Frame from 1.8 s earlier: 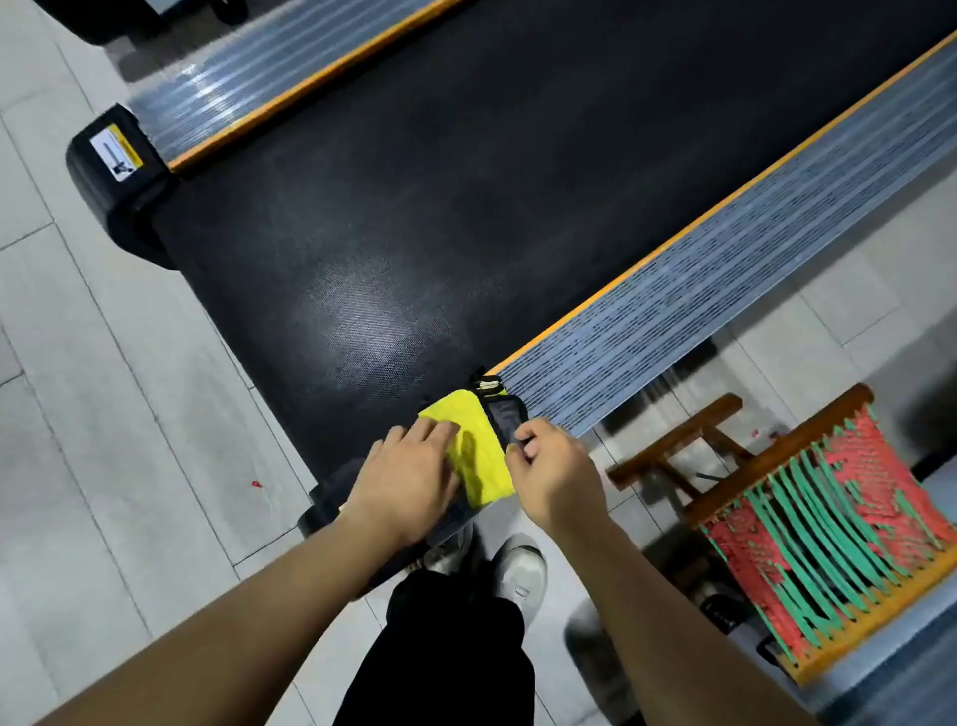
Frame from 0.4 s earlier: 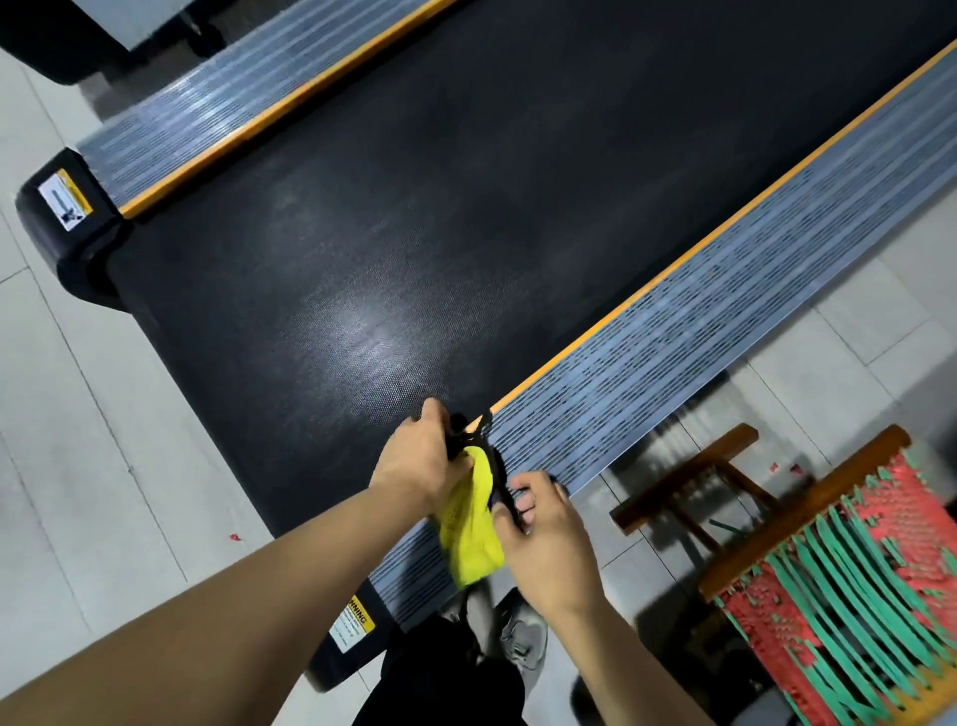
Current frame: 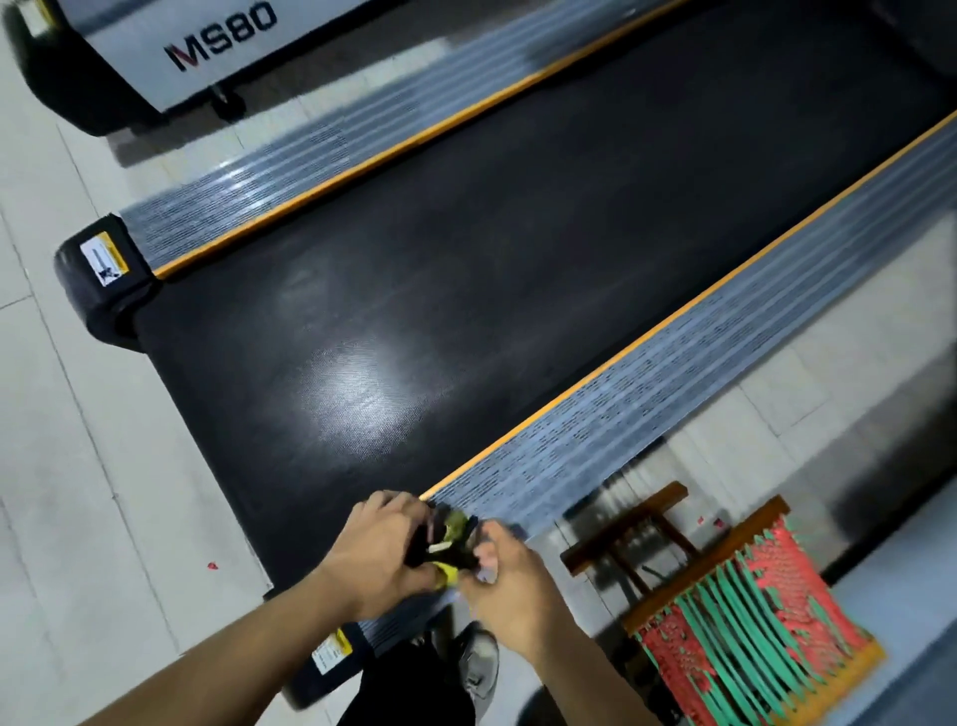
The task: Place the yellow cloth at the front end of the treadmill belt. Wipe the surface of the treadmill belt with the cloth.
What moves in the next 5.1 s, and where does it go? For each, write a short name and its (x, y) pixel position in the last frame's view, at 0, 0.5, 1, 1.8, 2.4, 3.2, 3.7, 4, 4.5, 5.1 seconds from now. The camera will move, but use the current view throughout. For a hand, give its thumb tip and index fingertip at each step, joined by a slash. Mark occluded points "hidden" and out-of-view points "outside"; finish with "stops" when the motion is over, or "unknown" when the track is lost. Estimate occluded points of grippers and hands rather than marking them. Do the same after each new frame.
yellow cloth: (447, 545) (374, 443) hidden (684, 58) (692, 150) (809, 105) (829, 70) (813, 72) (830, 31) outside
left hand: (450, 575)/(429, 545) (288, 398)/(203, 364) unknown
right hand: (457, 576)/(464, 551) (415, 523)/(442, 395) unknown

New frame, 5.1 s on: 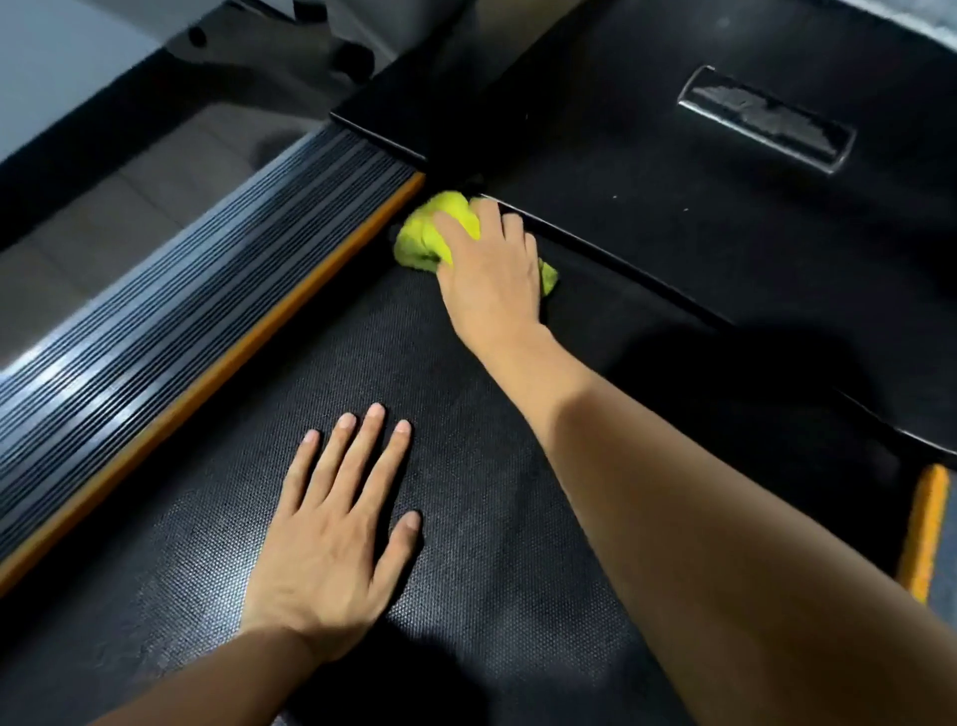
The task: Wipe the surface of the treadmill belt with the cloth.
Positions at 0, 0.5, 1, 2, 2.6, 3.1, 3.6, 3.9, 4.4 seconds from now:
yellow cloth: (452, 238) (664, 329) (668, 351) (730, 409) (435, 251) (525, 275) (355, 435) (374, 346) (410, 380)
left hand: (409, 512)/(398, 427) (408, 515)/(398, 431) (410, 513)/(397, 428) (411, 512)/(397, 427) (412, 511)/(399, 426) (408, 503)/(399, 428) (368, 689)/(342, 583) stops
right hand: (449, 265)/(443, 219) (683, 364)/(662, 316) (660, 388)/(662, 334) (709, 443)/(717, 385) (445, 285)/(424, 234) (539, 310)/(526, 255) (383, 457)/(340, 419) (364, 368)/(349, 344) (426, 412)/(390, 369)

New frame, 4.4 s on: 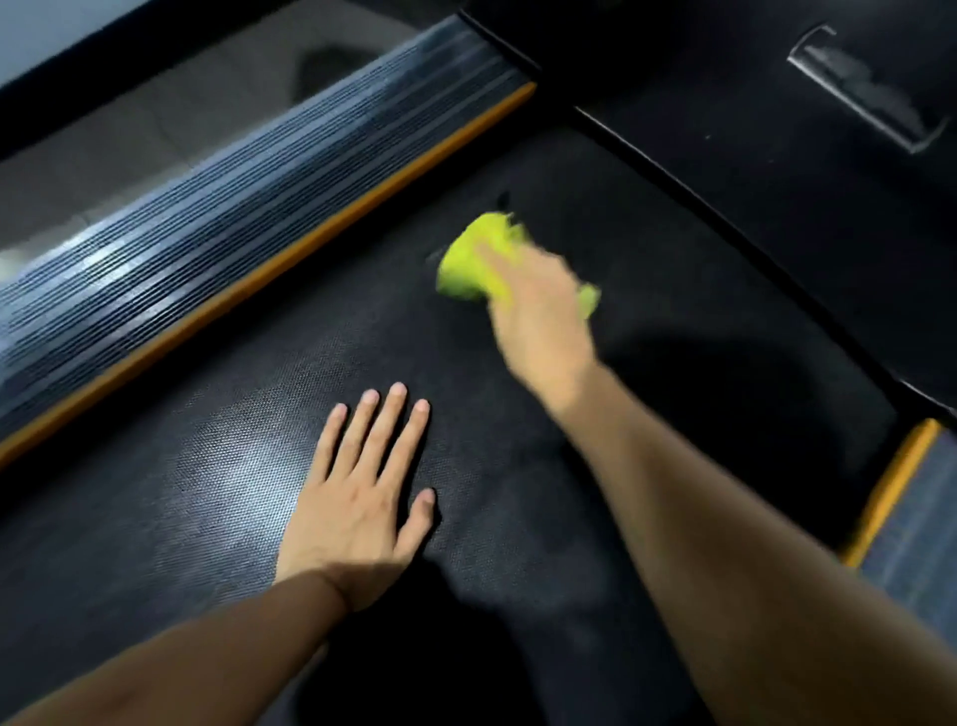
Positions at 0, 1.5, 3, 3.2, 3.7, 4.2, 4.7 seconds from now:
yellow cloth: (493, 262) (606, 397) (791, 421) (656, 554) (737, 461) (567, 546) (351, 279)
left hand: (424, 493)/(414, 409) (425, 488)/(415, 405) (423, 593)/(394, 502) (425, 595)/(394, 502) (422, 592)/(393, 502) (284, 551)/(256, 467) (258, 531)/(218, 450)
right hand: (502, 292)/(478, 251) (612, 437)/(602, 383) (789, 474)/(808, 397) (687, 610)/(664, 529) (726, 489)/(761, 435) (592, 607)/(581, 517) (377, 319)/(369, 255)

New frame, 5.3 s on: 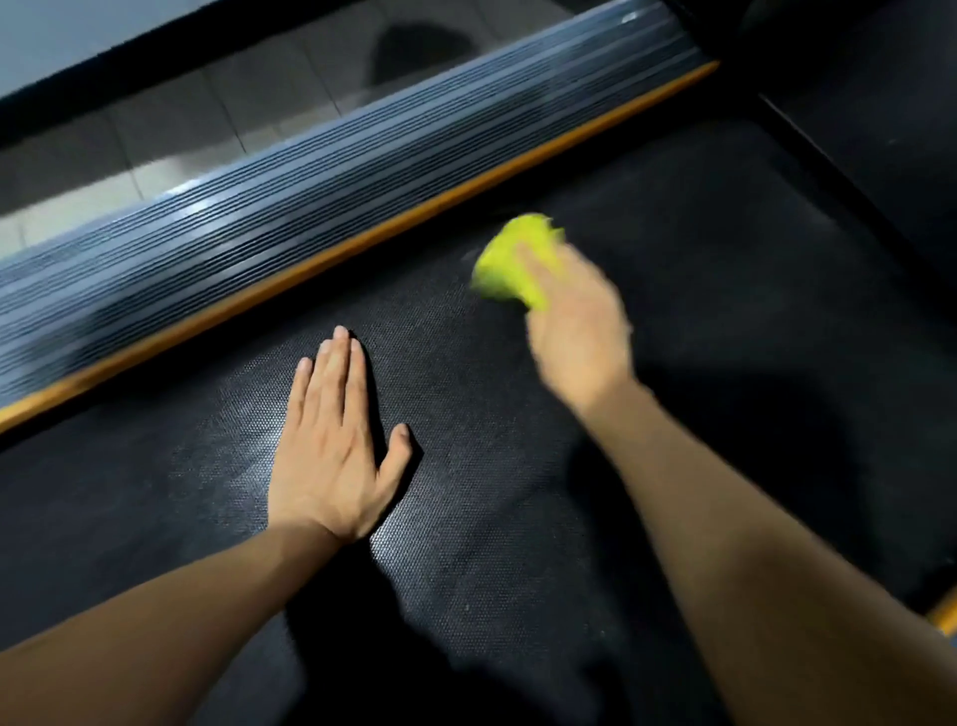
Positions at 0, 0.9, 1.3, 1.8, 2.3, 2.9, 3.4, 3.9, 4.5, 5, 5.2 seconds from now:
yellow cloth: (522, 262) (477, 441) (498, 520) (711, 422) (710, 419) (723, 549) (704, 577) (483, 629) (340, 323) (354, 336) (247, 436)
left hand: (402, 422)/(352, 346) (380, 411)/(354, 345) (384, 412)/(356, 344) (386, 406)/(354, 340) (434, 510)/(394, 449) (427, 712)/(417, 620) (423, 704)/(414, 613) (292, 655)/(276, 570) (185, 597)/(148, 516) (181, 598)/(143, 517) (176, 599)/(134, 520)
right hand: (548, 307)/(526, 247) (505, 483)/(478, 421) (516, 568)/(496, 493) (709, 470)/(727, 400) (704, 461)/(725, 399) (711, 595)/(736, 520) (693, 623)/(722, 544) (506, 657)/(478, 605) (331, 367)/(321, 307) (364, 381)/(350, 315) (293, 480)/(237, 417)

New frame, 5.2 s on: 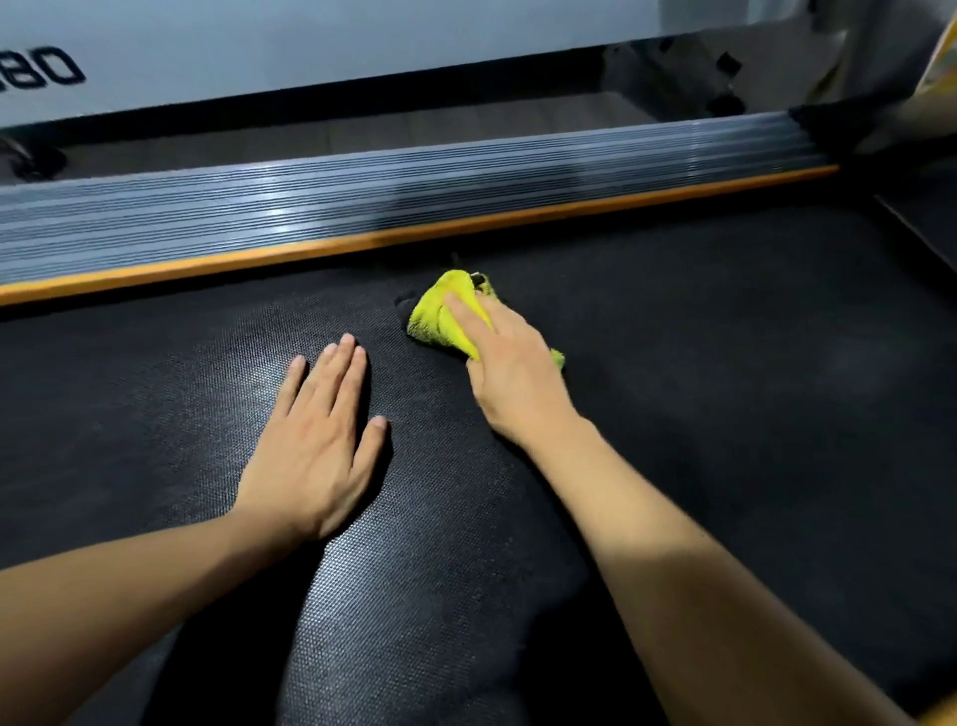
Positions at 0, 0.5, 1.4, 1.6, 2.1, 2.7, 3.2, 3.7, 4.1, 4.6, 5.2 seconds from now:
yellow cloth: (456, 316) (448, 357) (572, 365) (580, 363) (553, 392) (686, 434) (718, 502) (595, 607) (681, 626) (717, 601) (418, 496)
left hand: (382, 415)/(359, 350) (375, 410)/(358, 349) (374, 411)/(357, 348) (376, 409)/(357, 348) (375, 411)/(358, 349) (378, 411)/(358, 350) (370, 436)/(345, 380) (426, 649)/(410, 551) (430, 634)/(410, 546) outside/(364, 611) (162, 545)/(170, 453)
right hand: (474, 365)/(456, 297) (457, 410)/(447, 342) (556, 392)/(576, 344) (579, 399)/(576, 341) (561, 451)/(536, 383) (686, 492)/(672, 418) (701, 563)/(688, 472) (628, 696)/(572, 595) (659, 691)/(664, 583) (683, 662)/(708, 574) (419, 546)/(393, 469)

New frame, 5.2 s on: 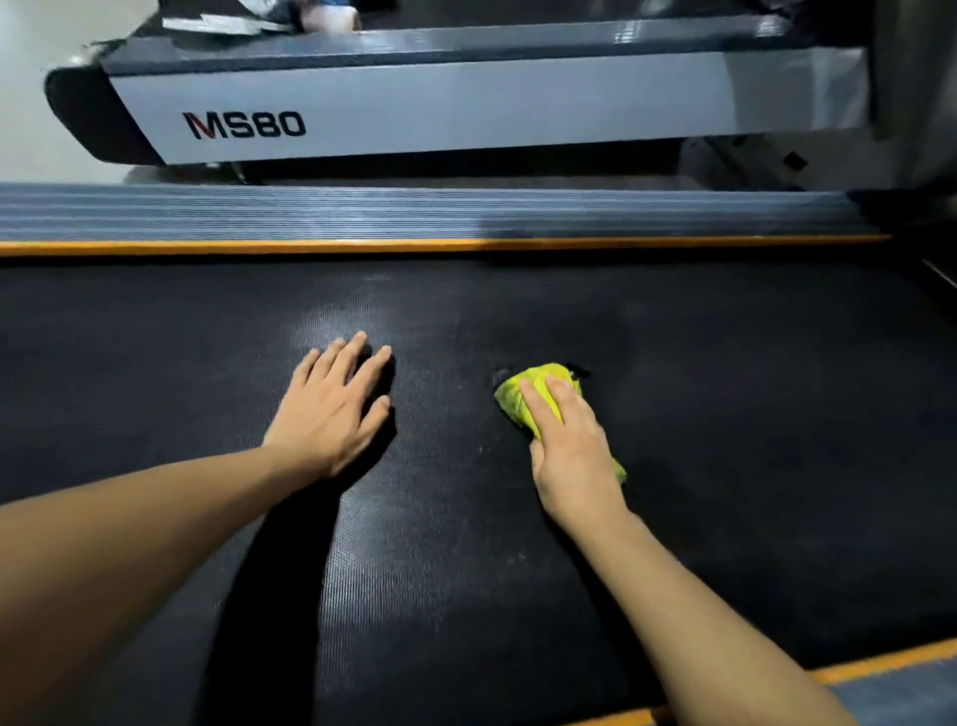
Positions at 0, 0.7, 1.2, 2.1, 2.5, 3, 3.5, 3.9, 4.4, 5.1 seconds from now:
yellow cloth: (544, 404) (416, 287) (421, 285) (551, 328) (421, 357) (369, 414) (602, 415) (455, 471) (384, 548) (572, 549)
left hand: (383, 397)/(381, 352) (348, 367)/(343, 326) (346, 366)/(329, 322) (333, 358)/(317, 320) (326, 356)/(318, 321) (321, 357)/(316, 319) (344, 493)/(331, 439) (312, 538)/(294, 477) stops
right hand: (539, 442)/(530, 382) (402, 315)/(390, 276) (410, 320)/(405, 284) (539, 361)/(535, 314) (430, 395)/(406, 353) (362, 462)/(339, 411) (587, 448)/(595, 392) (473, 537)/(438, 464) (398, 613)/(355, 535) (546, 607)/(562, 514)

